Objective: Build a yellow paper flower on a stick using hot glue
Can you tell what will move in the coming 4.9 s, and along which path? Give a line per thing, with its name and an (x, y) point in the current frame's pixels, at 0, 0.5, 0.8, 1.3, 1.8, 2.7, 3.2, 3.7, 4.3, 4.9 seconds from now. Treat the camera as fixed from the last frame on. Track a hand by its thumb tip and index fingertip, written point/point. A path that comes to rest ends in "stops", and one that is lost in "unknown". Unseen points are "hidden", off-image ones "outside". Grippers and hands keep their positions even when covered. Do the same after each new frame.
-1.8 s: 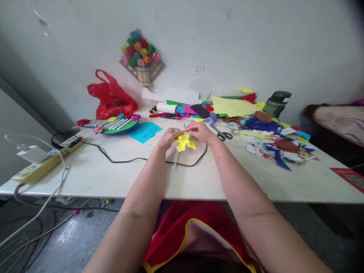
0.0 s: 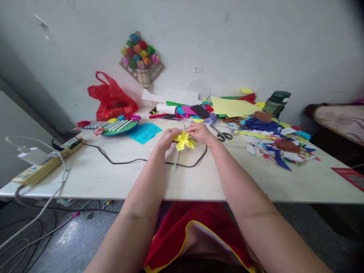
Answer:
left hand: (182, 131)/(181, 135) (183, 133)/(182, 136) (183, 130)/(182, 134) (176, 127)/(178, 128) (176, 129)/(178, 129) (181, 130)/(180, 132) (178, 126)/(179, 129) (179, 130)/(179, 131) stops

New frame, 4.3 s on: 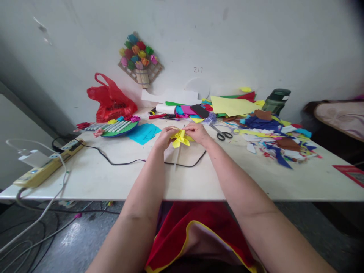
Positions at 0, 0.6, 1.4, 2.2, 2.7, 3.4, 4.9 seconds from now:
yellow paper flower: (181, 138) (181, 139) (181, 138) (180, 139) (182, 140) (182, 140) (177, 128)
thin wooden stick: (182, 129) (183, 130) (184, 130) (184, 130) (184, 131) (184, 131) (189, 117)
left hand: (179, 131)/(178, 131) (178, 131)/(177, 133) (177, 130)/(178, 132) (177, 125)/(179, 131) (180, 127)/(180, 133) (181, 129)/(181, 134) (170, 120)/(172, 125)
right hand: (184, 132)/(180, 131) (183, 132)/(180, 131) (185, 132)/(181, 132) (186, 132)/(181, 132) (186, 132)/(182, 132) (187, 133)/(182, 131) (212, 126)/(208, 124)

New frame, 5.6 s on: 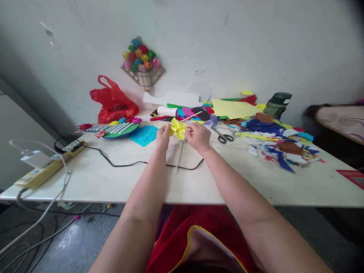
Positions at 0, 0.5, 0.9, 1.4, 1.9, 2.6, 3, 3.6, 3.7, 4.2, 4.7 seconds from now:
yellow paper flower: (178, 129) (180, 129) (181, 129) (183, 129) (183, 128) (184, 129) (181, 132) (181, 135) stops
thin wooden stick: (189, 118) (192, 119) (194, 120) (194, 120) (194, 120) (195, 120) (190, 125) hidden hidden hidden hidden
left hand: (171, 122)/(173, 126) (174, 123)/(176, 126) (177, 123)/(178, 127) (177, 124)/(179, 127) (178, 124)/(179, 127) (178, 124)/(179, 127) (176, 124)/(177, 128) (177, 127)/(178, 130) (177, 127)/(179, 131) (181, 126)/(180, 132) (180, 127)/(179, 132)
right hand: (187, 130)/(186, 129) (185, 132)/(183, 132) (184, 132)/(183, 132) (185, 132)/(184, 133) (186, 133)/(185, 134) (185, 133)/(189, 134) (187, 129)/(184, 128) (183, 131)/(183, 135) stops

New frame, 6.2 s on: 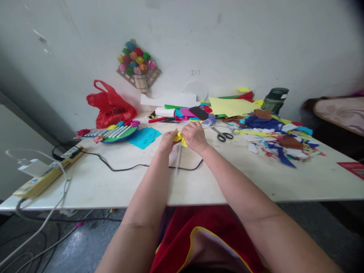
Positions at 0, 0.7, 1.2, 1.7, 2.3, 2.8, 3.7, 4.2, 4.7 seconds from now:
yellow paper flower: (180, 138) (180, 133) (181, 131) (183, 132) (186, 138) (186, 140) (184, 139) stops
thin wooden stick: (199, 124) (196, 123) (195, 121) (188, 126) (190, 129) (188, 133) stops
right hand: (181, 131)/(181, 136) (183, 132)/(181, 133) (184, 132)/(181, 129) (192, 126)/(188, 125) (192, 132)/(189, 128) (193, 136)/(187, 134) (189, 134)/(185, 132) stops

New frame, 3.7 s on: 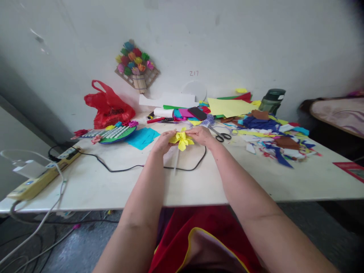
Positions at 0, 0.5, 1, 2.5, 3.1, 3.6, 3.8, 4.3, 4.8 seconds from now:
yellow paper flower: (182, 140) (181, 139) (182, 139) (182, 138) (181, 140) (181, 139) (181, 138) (181, 136) (177, 133)
left hand: (178, 130)/(180, 133) (176, 128)/(179, 134) (178, 131)/(178, 136) (176, 130)/(179, 133) (177, 132)/(179, 135) (180, 130)/(177, 136) (179, 130)/(177, 136) (176, 129)/(175, 135) (171, 126)/(170, 131)

